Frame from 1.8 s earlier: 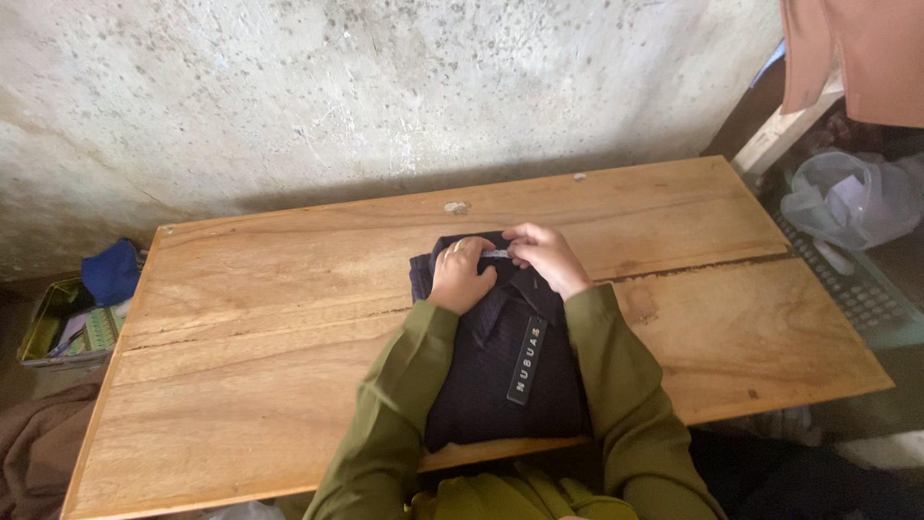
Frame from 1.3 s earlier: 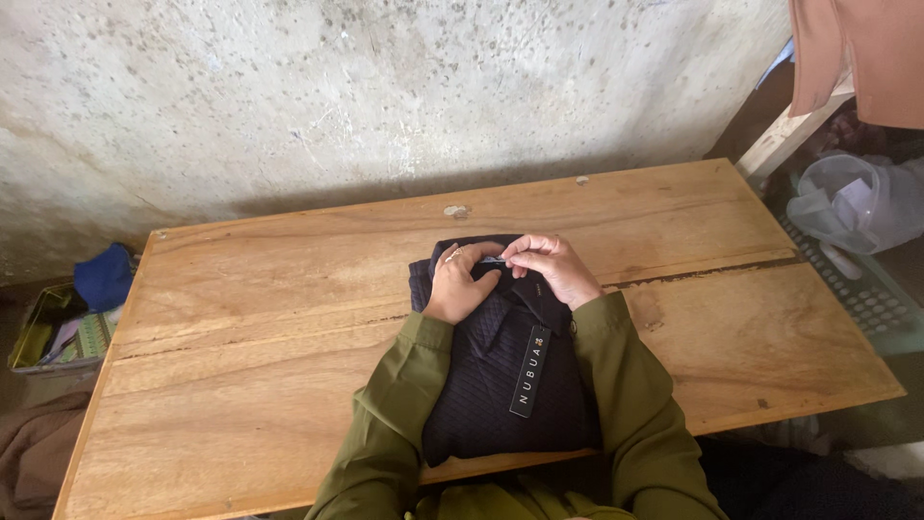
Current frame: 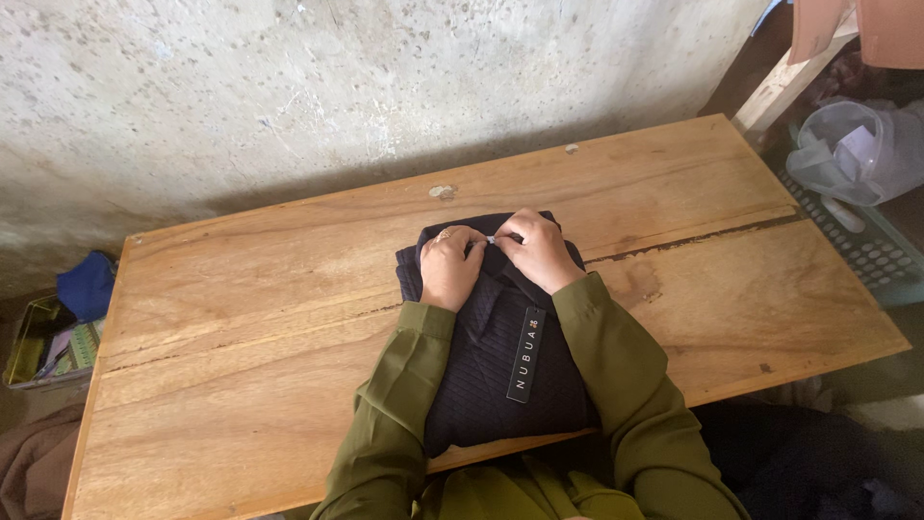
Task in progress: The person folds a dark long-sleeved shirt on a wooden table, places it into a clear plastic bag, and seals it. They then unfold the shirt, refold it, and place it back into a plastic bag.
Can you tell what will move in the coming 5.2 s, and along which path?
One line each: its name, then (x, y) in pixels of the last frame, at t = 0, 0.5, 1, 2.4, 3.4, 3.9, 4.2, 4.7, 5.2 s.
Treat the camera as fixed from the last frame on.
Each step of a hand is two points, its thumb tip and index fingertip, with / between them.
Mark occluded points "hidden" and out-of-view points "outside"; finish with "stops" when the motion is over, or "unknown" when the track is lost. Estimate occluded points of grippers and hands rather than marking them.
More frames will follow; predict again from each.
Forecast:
black NUBUA hang tag: (525, 355) (525, 355) (525, 355) (525, 355) (525, 355) (524, 318) (526, 306) stops
right hand: (499, 240)/(501, 237) (503, 239)/(502, 238) (499, 239)/(501, 238) (500, 240)/(501, 239) (539, 251)/(540, 252) (504, 242)/(504, 235) (511, 235)/(506, 228) stops

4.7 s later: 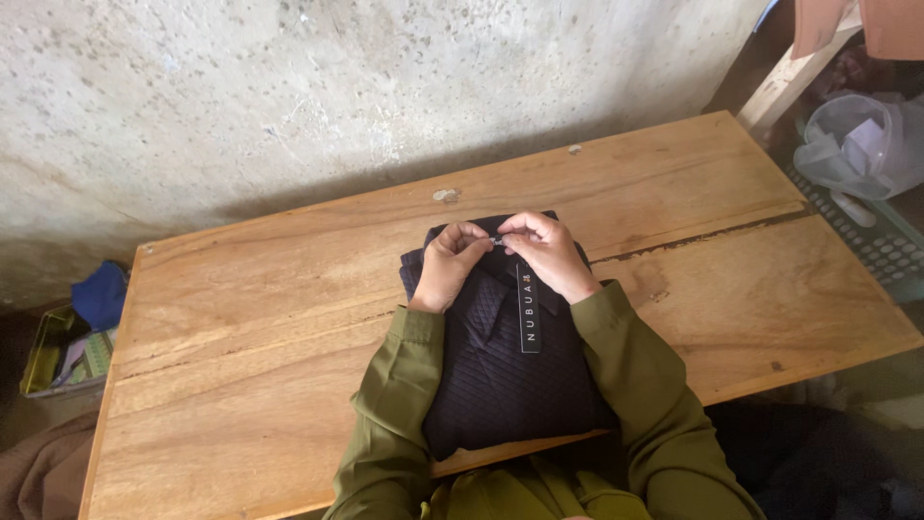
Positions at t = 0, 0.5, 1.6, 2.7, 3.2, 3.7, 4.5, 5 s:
dark collared shirt: (508, 339) (507, 340) (506, 336) (501, 353) (451, 435) stops
black NUBUA hang tag: (528, 306) (527, 304) (526, 302) (529, 313) (508, 386) (465, 410) (434, 441) (403, 488)
left hand: (484, 245)/(482, 237) (484, 244)/(490, 232) (487, 248)/(487, 233) (487, 275)/(480, 252) (409, 500)/(407, 462) outside outside outside
right hand: (506, 238)/(501, 231) (506, 233)/(498, 229) (507, 233)/(500, 231) (525, 273)/(525, 251) (529, 399)/(516, 378) (467, 424)/(469, 393) (462, 414)/(462, 384) (456, 434)/(460, 400)

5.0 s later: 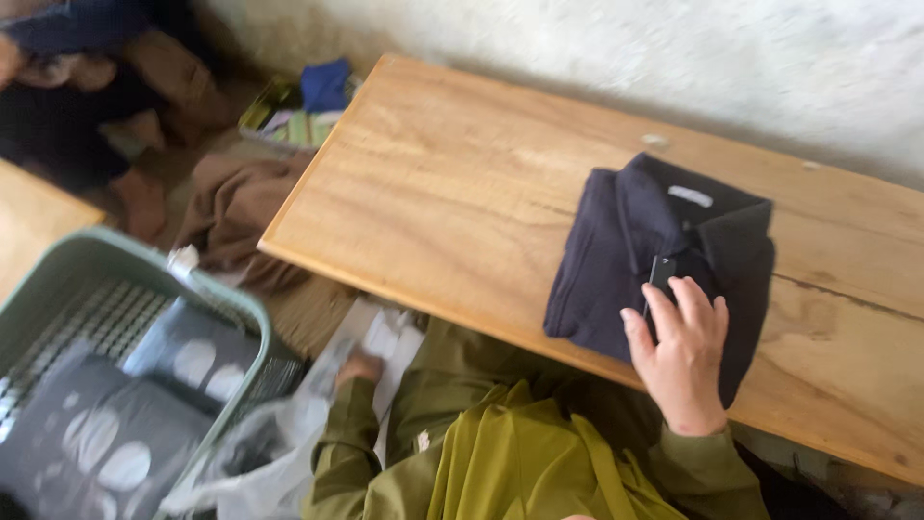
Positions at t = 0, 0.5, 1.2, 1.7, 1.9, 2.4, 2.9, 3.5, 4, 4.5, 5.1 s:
frosted plastic packaging bag: hidden (375, 355) (369, 356) (360, 360) (340, 347) (353, 182) (518, 187) (527, 161) (506, 203) (495, 192) (508, 224)
black NUBUA hang tag: (658, 286) (787, 310) stops
left hand: (381, 350)/(365, 348) (380, 346)/(372, 343) (342, 351)/(342, 357) (326, 354)/(323, 362) (276, 332)/(276, 330) (293, 195)/(293, 180) (466, 160)/(443, 144) (526, 169)/(531, 169) (426, 186)/(406, 168) (529, 193)/(527, 188) (560, 266)/(557, 253)
right hand: (626, 312)/(647, 289) (566, 295)/(580, 274) (605, 288)/(617, 271) (614, 290)/(626, 273) (615, 289)/(625, 274) (625, 281)/(634, 270) (665, 387)/(677, 343) (600, 301)/(597, 265) (565, 237)/(556, 217) (582, 221)/(585, 197) (594, 267)/(592, 256)

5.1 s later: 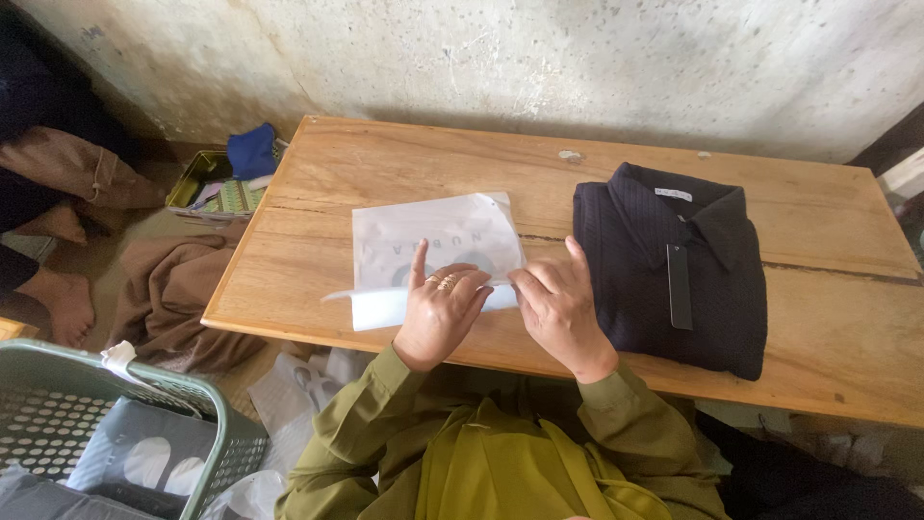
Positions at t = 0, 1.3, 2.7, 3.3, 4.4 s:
dark collared shirt: (671, 269) (671, 269) (765, 161) (700, 261) (673, 247)
frosted plastic packaging bag: (433, 260) (451, 262) (474, 262) stops
black NUBUA hang tag: (679, 287) (679, 287) (684, 270) hidden hidden
left hand: (487, 289)/(480, 277) (447, 276)/(458, 256) (637, 199)/(610, 136) (653, 267)/(646, 223) (646, 330)/(650, 292)
right hand: (517, 283)/(512, 274) (533, 281)/(535, 281) (819, 215)/(845, 177) (713, 248)/(747, 205) (631, 293)/(678, 257)

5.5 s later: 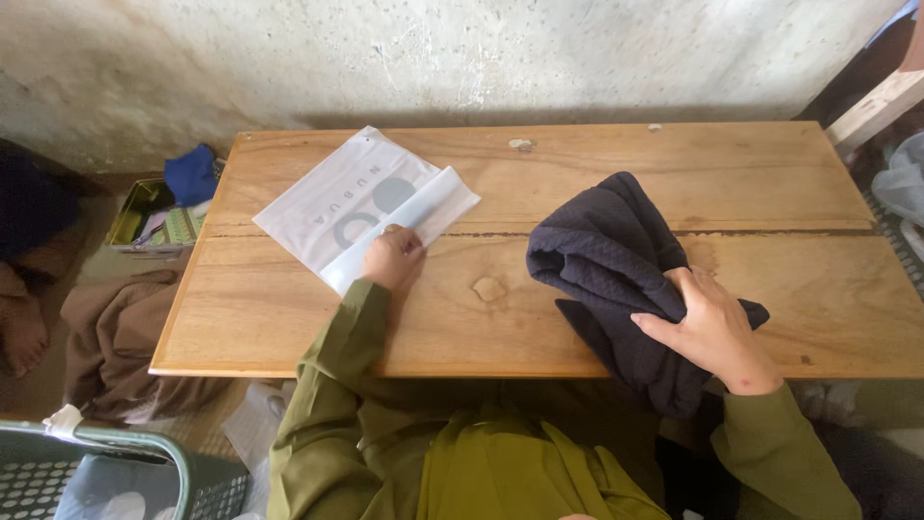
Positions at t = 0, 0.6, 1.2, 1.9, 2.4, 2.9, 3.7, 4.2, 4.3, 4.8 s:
dark collared shirt: (628, 285) (610, 286) (611, 286) (627, 277) (549, 325) (540, 283) (521, 294) (511, 290) (507, 288) (519, 273)
frosted plastic packaging bag: (364, 207) (367, 165) (339, 215) (367, 211) (402, 227) (401, 201) (396, 221) (400, 195) (397, 192) (448, 177)
left hand: (422, 253)/(417, 250) (322, 151)/(339, 164) (273, 263)/(246, 251) (365, 243)/(361, 234) (452, 236)/(462, 233) (429, 257)/(419, 236) (471, 247)/(469, 233) (435, 253)/(421, 237) (425, 244)/(422, 237) (450, 232)/(437, 216)
right hand: (640, 320)/(666, 281) (620, 334)/(646, 287) (617, 326)/(645, 288) (634, 307)/(664, 271) (590, 366)/(565, 309) (550, 278)/(556, 249) (494, 290)/(508, 246) (498, 281)/(508, 239) (489, 283)/(502, 240) (532, 248)/(529, 234)

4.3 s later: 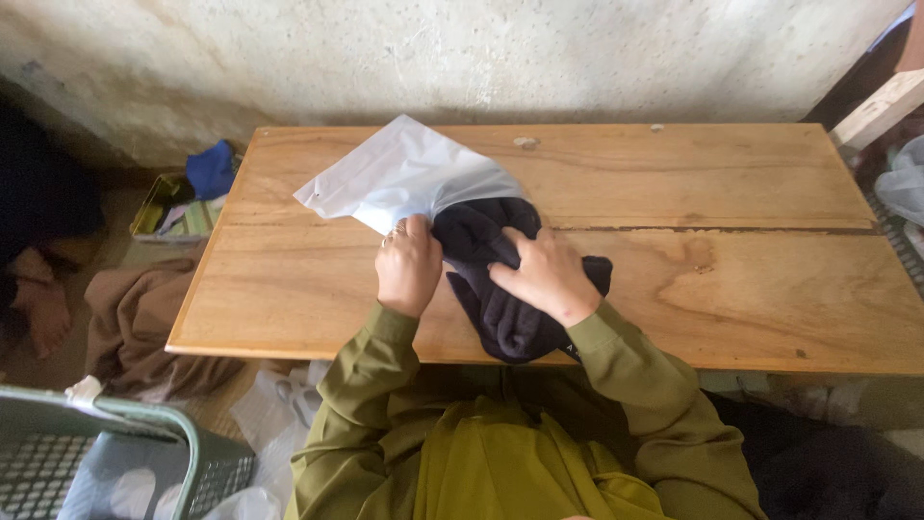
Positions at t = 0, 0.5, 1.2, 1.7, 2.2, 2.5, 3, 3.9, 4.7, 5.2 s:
dark collared shirt: (510, 277) (521, 263) (587, 286) (595, 289) (611, 289) (587, 299) (521, 244) (438, 210) (475, 238) (469, 235)
frosted plastic packaging bag: (406, 181) (454, 169) (571, 146) (587, 162) (593, 178) (548, 209) (483, 193) (432, 202) (479, 237) (477, 249)
black NUBUA hang tag: hidden (559, 357) (502, 336) (510, 340) (522, 331) (530, 325) (544, 315) (472, 315) (516, 373) (528, 386)
left hand: (431, 234)/(428, 227) (455, 225)/(443, 209) (509, 250)/(526, 231) (491, 263)/(498, 252) (546, 328)/(545, 305) (549, 321)/(542, 318) (496, 298)/(486, 296) (446, 290)/(440, 253) (548, 313)/(557, 293) (511, 291)/(505, 262)
right hand: (492, 272)/(505, 232) (534, 239)/(531, 227) (557, 336)/(551, 308) (571, 342)/(566, 318) (609, 314)/(601, 298) (588, 294)/(610, 279) (487, 200)/(506, 197) (427, 268)/(417, 213) (482, 244)/(477, 206) (443, 264)/(441, 239)

